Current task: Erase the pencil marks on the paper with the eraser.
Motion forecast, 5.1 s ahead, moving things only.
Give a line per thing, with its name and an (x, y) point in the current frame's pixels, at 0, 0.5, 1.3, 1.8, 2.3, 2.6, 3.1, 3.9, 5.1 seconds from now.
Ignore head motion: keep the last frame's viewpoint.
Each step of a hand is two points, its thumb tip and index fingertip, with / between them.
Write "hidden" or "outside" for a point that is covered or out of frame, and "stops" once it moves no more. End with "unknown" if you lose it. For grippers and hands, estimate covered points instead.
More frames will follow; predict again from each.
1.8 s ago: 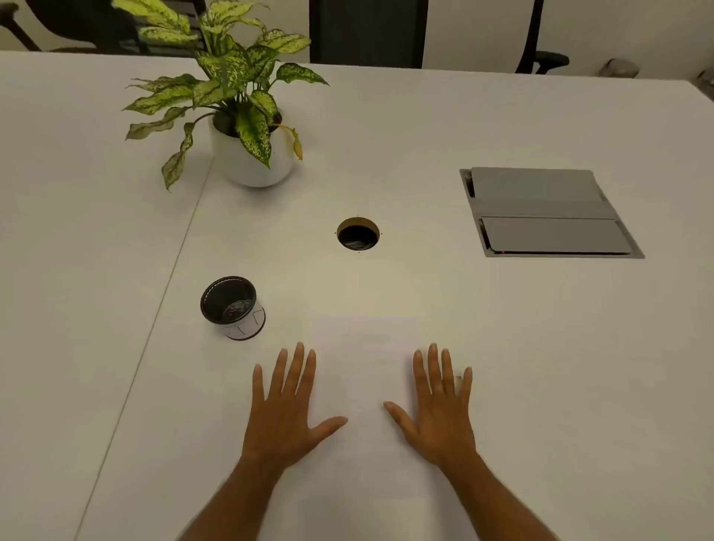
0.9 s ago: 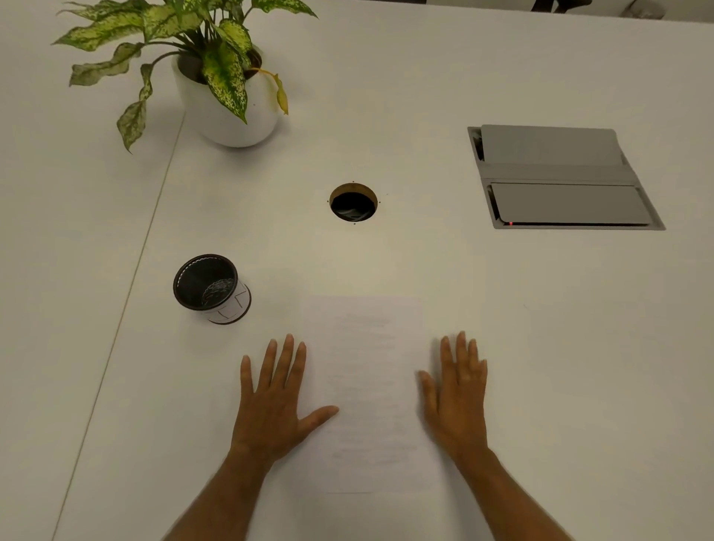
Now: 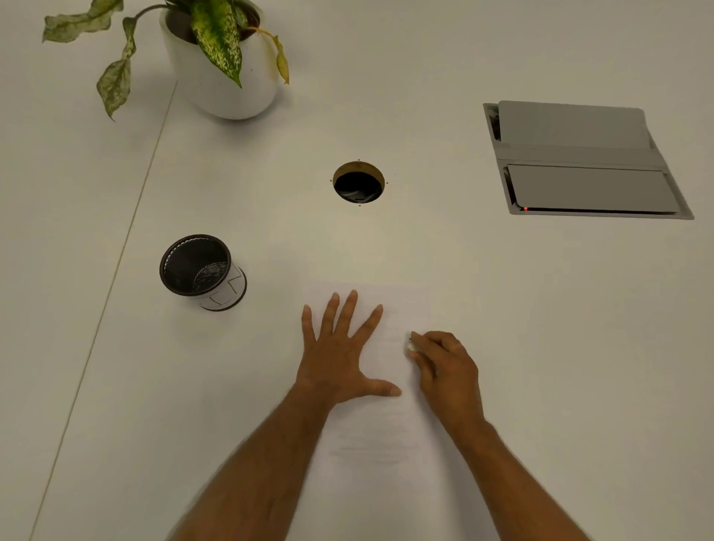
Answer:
right hand: (416, 352)/(412, 338) (402, 345)/(402, 338) (407, 390)/(405, 374) (412, 402)/(403, 380) (405, 378)/(401, 364) (406, 330)/(401, 321) (403, 335)/(397, 328) (394, 347)/(389, 343) (402, 322)/(398, 318)

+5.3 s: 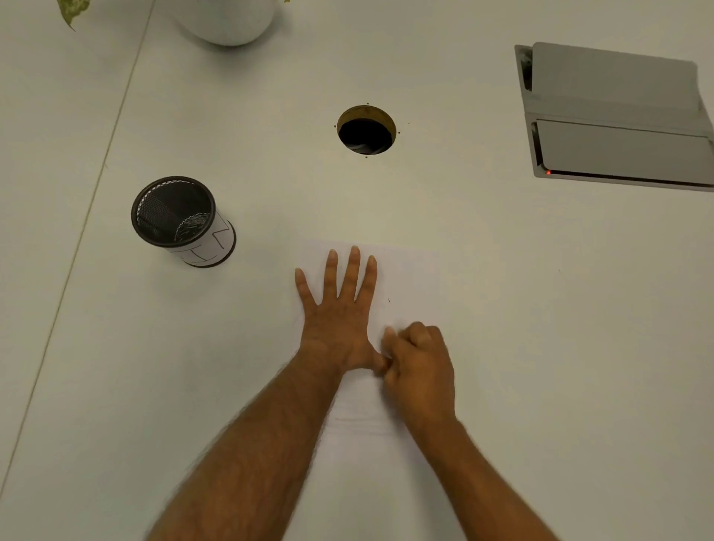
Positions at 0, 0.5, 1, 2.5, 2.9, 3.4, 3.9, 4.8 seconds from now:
small white eraser: hidden hidden hidden (386, 287) hidden hidden hidden (360, 336)
left hand: (399, 353)/(365, 257) (396, 348)/(360, 257) (391, 340)/(359, 257) (383, 365)/(353, 260) (381, 361)/(341, 254) (383, 363)/(340, 254) (384, 364)/(341, 255) (376, 354)/(340, 255)
right hand: (390, 337)/(391, 341) (388, 341)/(386, 342) (380, 329)/(377, 329) (388, 289)/(388, 280) (376, 324)/(371, 321) (383, 331)/(377, 323) (383, 306)/(377, 303) (372, 352)/(364, 342)

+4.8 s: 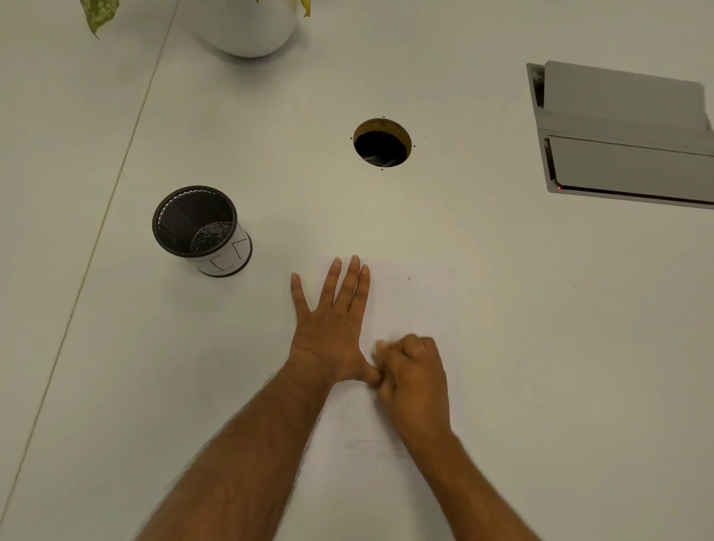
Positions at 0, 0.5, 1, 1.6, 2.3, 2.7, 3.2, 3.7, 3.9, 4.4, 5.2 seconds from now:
small white eraser: (377, 349) (373, 343) (372, 340) (405, 270) (366, 346) hidden hidden hidden (348, 344) (344, 343) (401, 364)
left hand: (392, 367)/(358, 266) (388, 358)/(353, 265) (387, 354)/(352, 263) (405, 381)/(352, 263) (375, 374)/(342, 266) (377, 372)/(343, 267) (375, 375)/(342, 267) (374, 373)/(339, 265) (368, 364)/(338, 267) (366, 359)/(331, 266) (374, 384)/(342, 289)
right hand: (388, 365)/(381, 356) (384, 364)/(378, 358) (377, 344)/(377, 351) (405, 278)/(406, 270) (373, 362)/(372, 362) (379, 331)/(373, 328) (373, 323)/(368, 317) (364, 312)/(357, 308) (356, 354)/(354, 356) (356, 351)/(351, 347) (404, 368)/(402, 363)

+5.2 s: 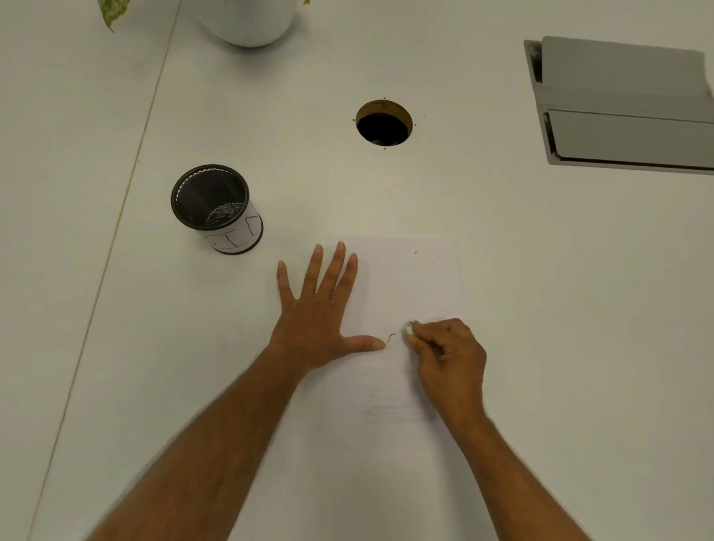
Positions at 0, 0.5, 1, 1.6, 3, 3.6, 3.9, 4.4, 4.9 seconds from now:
small white eraser: (409, 330) (347, 337) (396, 331) (360, 321) (356, 345) (364, 345) (373, 342) (373, 337) (377, 337)
left hand: (384, 349)/(350, 263) (376, 371)/(349, 274) (379, 389)/(351, 275) (377, 395)/(351, 275) (375, 381)/(350, 275) (376, 385)/(350, 274) (379, 387)/(351, 275) (377, 383)/(351, 275) (378, 396)/(351, 276)
right hand: (412, 334)/(411, 329) (353, 337)/(358, 347) (388, 337)/(386, 355) (375, 326)/(373, 340) (367, 348)/(370, 369) (381, 349)/(381, 367) (379, 344)/(377, 360) (372, 341)/(372, 357) (386, 339)/(386, 359)

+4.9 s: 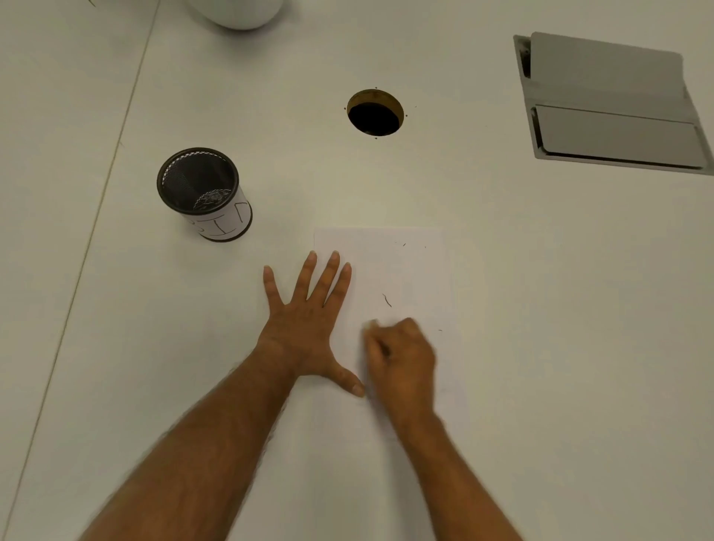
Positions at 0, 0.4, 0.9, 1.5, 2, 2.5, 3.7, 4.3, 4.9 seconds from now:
small white eraser: (367, 326) (410, 314) (424, 330) (384, 344) (427, 346) (425, 347) (424, 333) (435, 339) (461, 316)
left hand: (367, 384)/(341, 264) (368, 388)/(343, 264) (368, 388)/(342, 263) (366, 382)/(342, 264) (368, 389)/(342, 264) (369, 402)/(338, 298) (374, 422)/(344, 299) stops
right hand: (376, 327)/(376, 347) (417, 318)/(412, 335) (416, 335)/(412, 348) (379, 350)/(377, 365) (428, 351)/(427, 351) (432, 349)/(428, 368) (429, 336)/(425, 347) (437, 343)/(435, 345) (447, 328)/(459, 306)

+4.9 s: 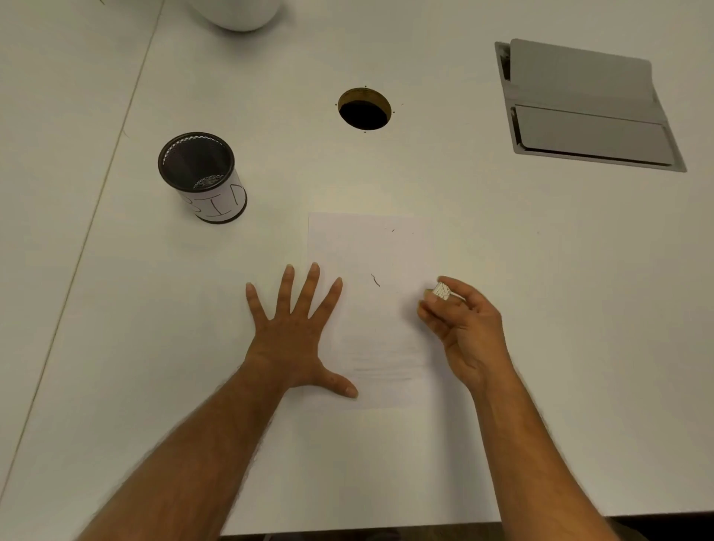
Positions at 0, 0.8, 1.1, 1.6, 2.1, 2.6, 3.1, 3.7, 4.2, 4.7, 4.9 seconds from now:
small white eraser: (441, 291) (440, 279) (361, 338) (434, 332) (438, 337) (433, 327) (417, 320) (397, 328) (376, 316) (381, 300) (415, 281)
right hand: (428, 301)/(439, 282) (438, 280)/(443, 272) (363, 340)/(359, 334) (434, 334)/(434, 356) (443, 341)/(441, 360) (429, 330)/(428, 350) (421, 321)/(422, 345) (400, 326)/(406, 347) (390, 307)/(392, 327) (387, 301)/(391, 324) (423, 281)/(426, 297)

